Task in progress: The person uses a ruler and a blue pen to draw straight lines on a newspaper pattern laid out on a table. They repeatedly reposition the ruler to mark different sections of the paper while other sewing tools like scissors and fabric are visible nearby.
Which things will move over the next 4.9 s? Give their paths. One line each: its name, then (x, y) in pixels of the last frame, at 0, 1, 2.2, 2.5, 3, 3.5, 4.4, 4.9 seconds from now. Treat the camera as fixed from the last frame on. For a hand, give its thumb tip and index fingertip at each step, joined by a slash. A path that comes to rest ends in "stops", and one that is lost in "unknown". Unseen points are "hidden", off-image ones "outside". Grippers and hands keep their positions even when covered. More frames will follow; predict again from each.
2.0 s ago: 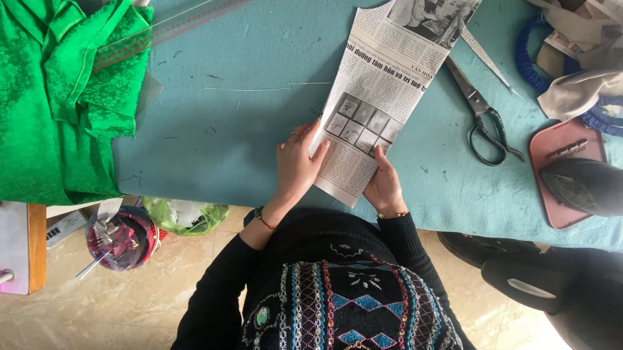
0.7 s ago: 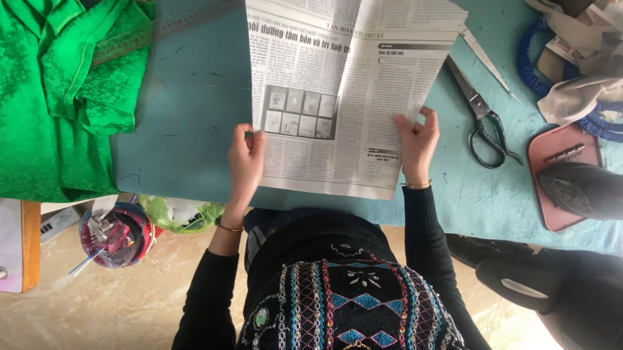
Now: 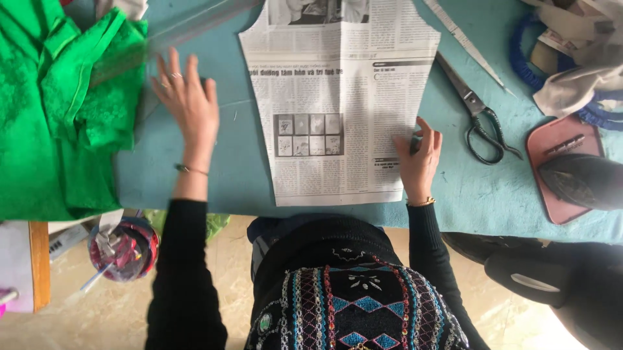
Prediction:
newspaper sleeve pattern: (339, 73) (308, 65) stops
clear ruler with red markings: (170, 36) (100, 36) (336, 156) (372, 191) (292, 268) (176, 202) (318, 104) (318, 104)
beige fabric scrap: (574, 86) (574, 86) (574, 86) (574, 86) (574, 86) (574, 86) (574, 86) (615, 57)
blue fabric-wrapped hoop: (547, 53) (547, 53) (547, 53) (547, 53) (547, 53) (547, 53) (547, 53) (586, 44)
left hand: (211, 80)/(194, 58) (78, 66)/(89, 92) (317, 146)/(315, 143) (361, 180)/(357, 171) (312, 249)/(309, 240) (269, 242)/(264, 229) (312, 176)/(308, 153) (314, 174)/(309, 153)
right hand: (397, 138)/(417, 121) (337, 160)/(350, 133) (506, 199)/(529, 181) (500, 193)/(505, 173) (411, 230)/(394, 208) (293, 256)/(290, 223) (435, 134)/(450, 116) (588, 57)/(587, 53)

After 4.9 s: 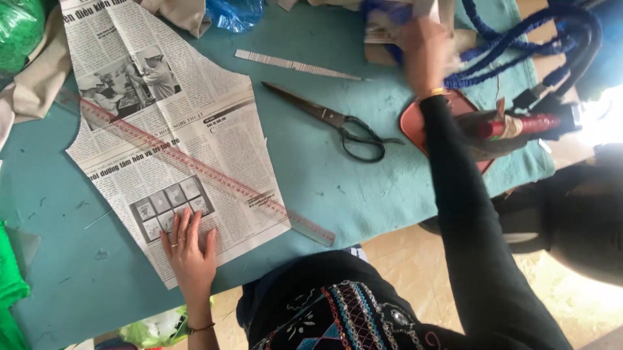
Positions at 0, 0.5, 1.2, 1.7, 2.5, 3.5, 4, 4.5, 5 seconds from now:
newspaper sleeve pattern: (175, 131) (175, 131) (175, 131) (175, 131) (175, 131) (193, 137) (241, 108) (158, 139) (108, 164)
clear ruler with red markings: (195, 165) (195, 165) (190, 164) (194, 177) (180, 159) (250, 130) (308, 91) (294, 106) (277, 116)
small green fabric piece: (12, 272) (12, 272) (12, 272) (12, 272) (94, 197) (5, 239) stops
beige fabric scrap: (428, 24) (504, 3) (239, 24) stops
blue fabric-wrapped hoop: (399, 24) (438, 38) (349, 57) stops
left hand: (213, 232)/(200, 214) (214, 232)/(201, 215) (170, 233)/(145, 230) (116, 218)/(89, 212) (44, 222)/(18, 211) (139, 142)/(122, 144) (248, 149)/(251, 143) (85, 174)/(82, 170) (62, 197)/(13, 194)
right hand: (414, 31)/(412, 28) outside (244, 187)/(239, 169) (240, 190)/(248, 180) (245, 183)/(251, 178) (298, 182)/(301, 176) (337, 170)/(342, 167) (326, 164)/(332, 159) (213, 63)/(195, 41)

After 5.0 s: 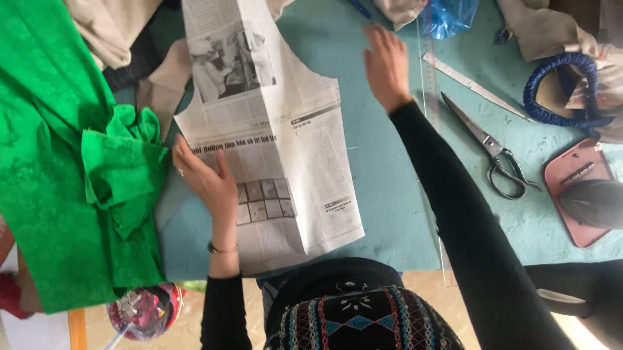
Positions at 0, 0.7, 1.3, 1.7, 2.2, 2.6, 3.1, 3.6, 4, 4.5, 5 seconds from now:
newspaper sleeve pattern: (268, 131) (277, 121) (284, 128) (320, 118) (319, 118) (315, 118) (315, 118) (315, 118) (315, 118) (344, 118) (362, 136)
clear ruler with red markings: (433, 136) (433, 136) (441, 143) (424, 163) (402, 176) (408, 159) (406, 159) (397, 176) (413, 166) (429, 167) (367, 162)
blue pen: (360, 9) (388, 77) (459, 178) (456, 200) (435, 201) (446, 180) (440, 179) (424, 201) (441, 207) (457, 208) (392, 231)
left hand: (217, 150)/(180, 136) (311, 172)/(296, 139) (213, 100)/(205, 112) (254, 70)/(245, 81) (251, 83)/(233, 60) (328, 141)/(320, 108) (330, 141)/(318, 107) (329, 135)/(310, 103) (282, 106)/(244, 89) (271, 118)/(241, 107) (334, 132)/(314, 108)
right hand: (369, 53)/(364, 28) (400, 94)/(396, 83) (440, 184)/(452, 177) (441, 203)/(450, 187) (424, 203)/(432, 185) (434, 180)/(443, 164) (429, 181)/(443, 163) (418, 199)/(420, 198) (433, 200)/(433, 197) (444, 204)/(448, 197) (390, 230)/(399, 210)

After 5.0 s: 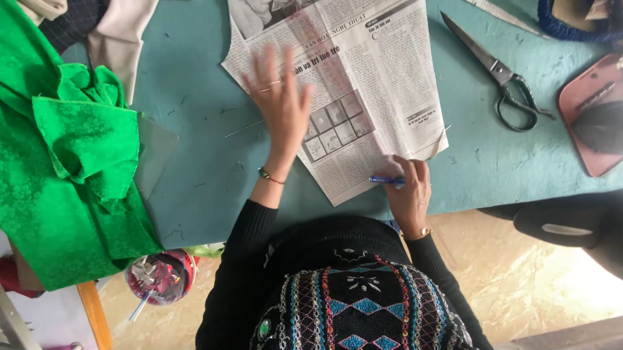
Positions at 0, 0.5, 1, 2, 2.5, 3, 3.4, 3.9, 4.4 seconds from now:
clear ruler with red markings: (355, 107) (361, 122) (369, 143) (365, 137) (361, 129) (369, 144) (369, 150) (370, 150) (366, 137)
blue pen: (387, 181) (393, 181) (461, 178) (416, 164) (404, 118) (439, 151) (427, 166) (422, 166) (389, 103)
left hand: (315, 76)/(288, 48) (357, 105)/(327, 43) (358, 111)/(326, 43) (359, 111)/(327, 42) (358, 110)/(331, 45) (358, 110)/(332, 44) (358, 109)/(330, 43) (359, 111)/(331, 44) (353, 112)/(329, 44)
right hand: (385, 181)/(394, 158) (391, 177)/(396, 163) (459, 171)/(445, 165) (404, 160)/(405, 164) (395, 115)/(392, 118) (428, 149)/(427, 150) (415, 165)/(416, 167) (412, 166)/(411, 168) (381, 105)/(382, 114)

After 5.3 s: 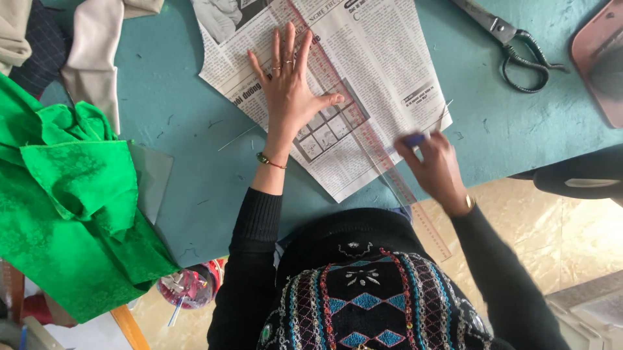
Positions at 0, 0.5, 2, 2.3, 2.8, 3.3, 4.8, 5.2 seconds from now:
clear ruler with red markings: (358, 122) (352, 105) (378, 93) (391, 96) (395, 75) (398, 74) (417, 62) (415, 68)
blue pen: (412, 141) (415, 196) (469, 158) (483, 140) (502, 105) (505, 105) (520, 61) (512, 70)
left hand: (348, 97)/(308, 31) (283, 96)/(231, 76) (245, 115)/(212, 94) (307, 108)/(272, 74) (309, 101)/(274, 61) (310, 103)/(278, 62) (310, 109)/(284, 68) (311, 108)/(287, 68)
right hand: (396, 144)/(397, 143) (403, 218)/(417, 192) (454, 154)/(461, 139) (469, 140)/(480, 121) (491, 107)/(500, 89) (491, 107)/(504, 83) (503, 66)/(523, 62) (503, 70)/(518, 69)

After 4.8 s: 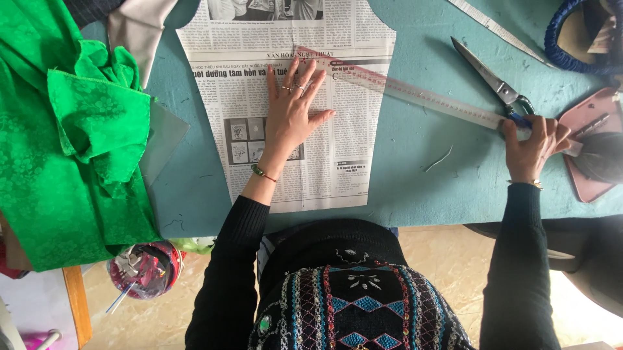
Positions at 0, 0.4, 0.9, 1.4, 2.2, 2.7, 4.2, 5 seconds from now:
clear ruler with red markings: (433, 101) (431, 104) (429, 107) (431, 107) (434, 108) (429, 114) (468, 50) (454, 38)
blue pen: (521, 121) (514, 125) (510, 130) (510, 129) (514, 129) (490, 118) (471, 62) (447, 26)
right hand: (506, 121)/(523, 122) (507, 123)/(518, 126) (496, 123)/(516, 130) (498, 123)/(515, 130) (502, 123)/(519, 131) (466, 122)/(486, 112) (460, 68)/(459, 39) (442, 17)/(422, 14)

